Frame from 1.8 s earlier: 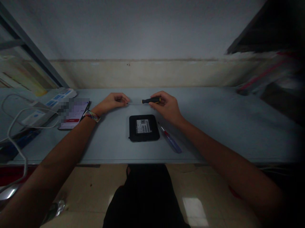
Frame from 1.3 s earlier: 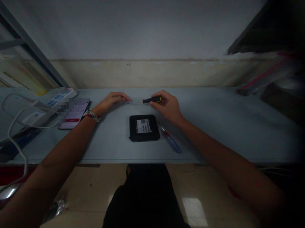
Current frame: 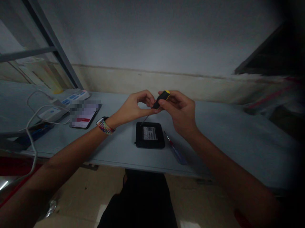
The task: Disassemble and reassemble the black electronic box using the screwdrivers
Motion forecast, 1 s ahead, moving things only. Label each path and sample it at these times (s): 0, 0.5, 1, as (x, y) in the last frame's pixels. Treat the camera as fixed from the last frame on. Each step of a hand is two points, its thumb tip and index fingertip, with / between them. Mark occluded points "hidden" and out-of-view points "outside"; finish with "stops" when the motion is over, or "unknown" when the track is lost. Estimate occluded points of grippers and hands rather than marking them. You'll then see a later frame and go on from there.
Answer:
black and yellow screwdriver: (159, 103) (153, 114) (153, 116)
left hand: (163, 114)/(152, 105) (154, 125)/(155, 121) (154, 130)/(155, 126)
right hand: (157, 101)/(159, 96) (152, 113)/(149, 102) (152, 118)/(146, 107)

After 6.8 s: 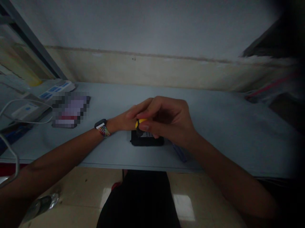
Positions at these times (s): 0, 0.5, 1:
black and yellow screwdriver: (140, 128) (138, 128) (163, 113)
right hand: (138, 129)/(143, 121) (138, 125)/(137, 122) (162, 97)/(159, 92)

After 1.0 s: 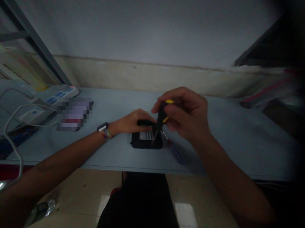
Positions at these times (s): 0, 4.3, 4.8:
black and yellow screwdriver: (161, 118) (189, 128) (189, 128)

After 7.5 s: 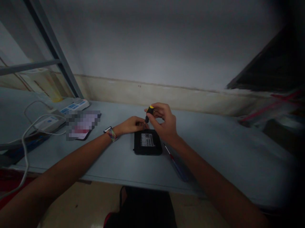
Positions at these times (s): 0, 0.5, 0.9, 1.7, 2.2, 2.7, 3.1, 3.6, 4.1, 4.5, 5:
black and yellow screwdriver: (148, 117) (146, 120) (146, 119) (146, 119) (145, 121) (145, 122) (145, 119) (147, 121) (149, 121) stops
right hand: (147, 115)/(151, 105) (145, 112)/(148, 111) (147, 112)/(148, 111) (143, 111)/(146, 109) (144, 111)/(145, 109) (141, 110)/(144, 110) (140, 108)/(149, 107) (145, 110)/(146, 109) (147, 105)/(146, 111) (144, 107)/(150, 107) (148, 109)/(142, 109)

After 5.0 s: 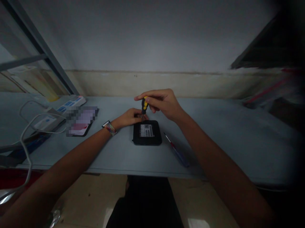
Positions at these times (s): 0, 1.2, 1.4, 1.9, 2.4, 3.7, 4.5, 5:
right hand: (144, 99)/(138, 99) (144, 99)/(139, 102) (138, 99)/(138, 99) (141, 100)/(140, 97) (136, 102)/(146, 95) (141, 100)/(139, 96) (142, 97)/(137, 96) (145, 96)/(139, 94)

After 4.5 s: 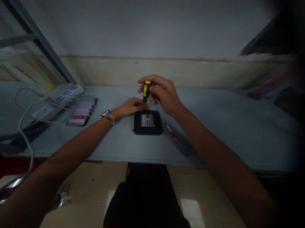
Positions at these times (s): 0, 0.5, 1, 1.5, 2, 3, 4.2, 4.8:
black and yellow screwdriver: (145, 94) (147, 93) (150, 90) (154, 85) (155, 85) (156, 84) (168, 105) (165, 108)
left hand: (146, 109)/(148, 111) (146, 109)/(149, 111) (145, 108)/(148, 110) (144, 109)/(144, 110) (145, 109)/(143, 110) (136, 106)/(134, 107) (147, 117)/(151, 114) (155, 114)/(157, 117)
right hand: (145, 84)/(139, 82) (147, 82)/(140, 81) (151, 77)/(145, 76) (158, 71)/(151, 71) (159, 73)/(152, 71) (161, 66)/(155, 69) (167, 94)/(159, 90) (167, 104)/(158, 99)

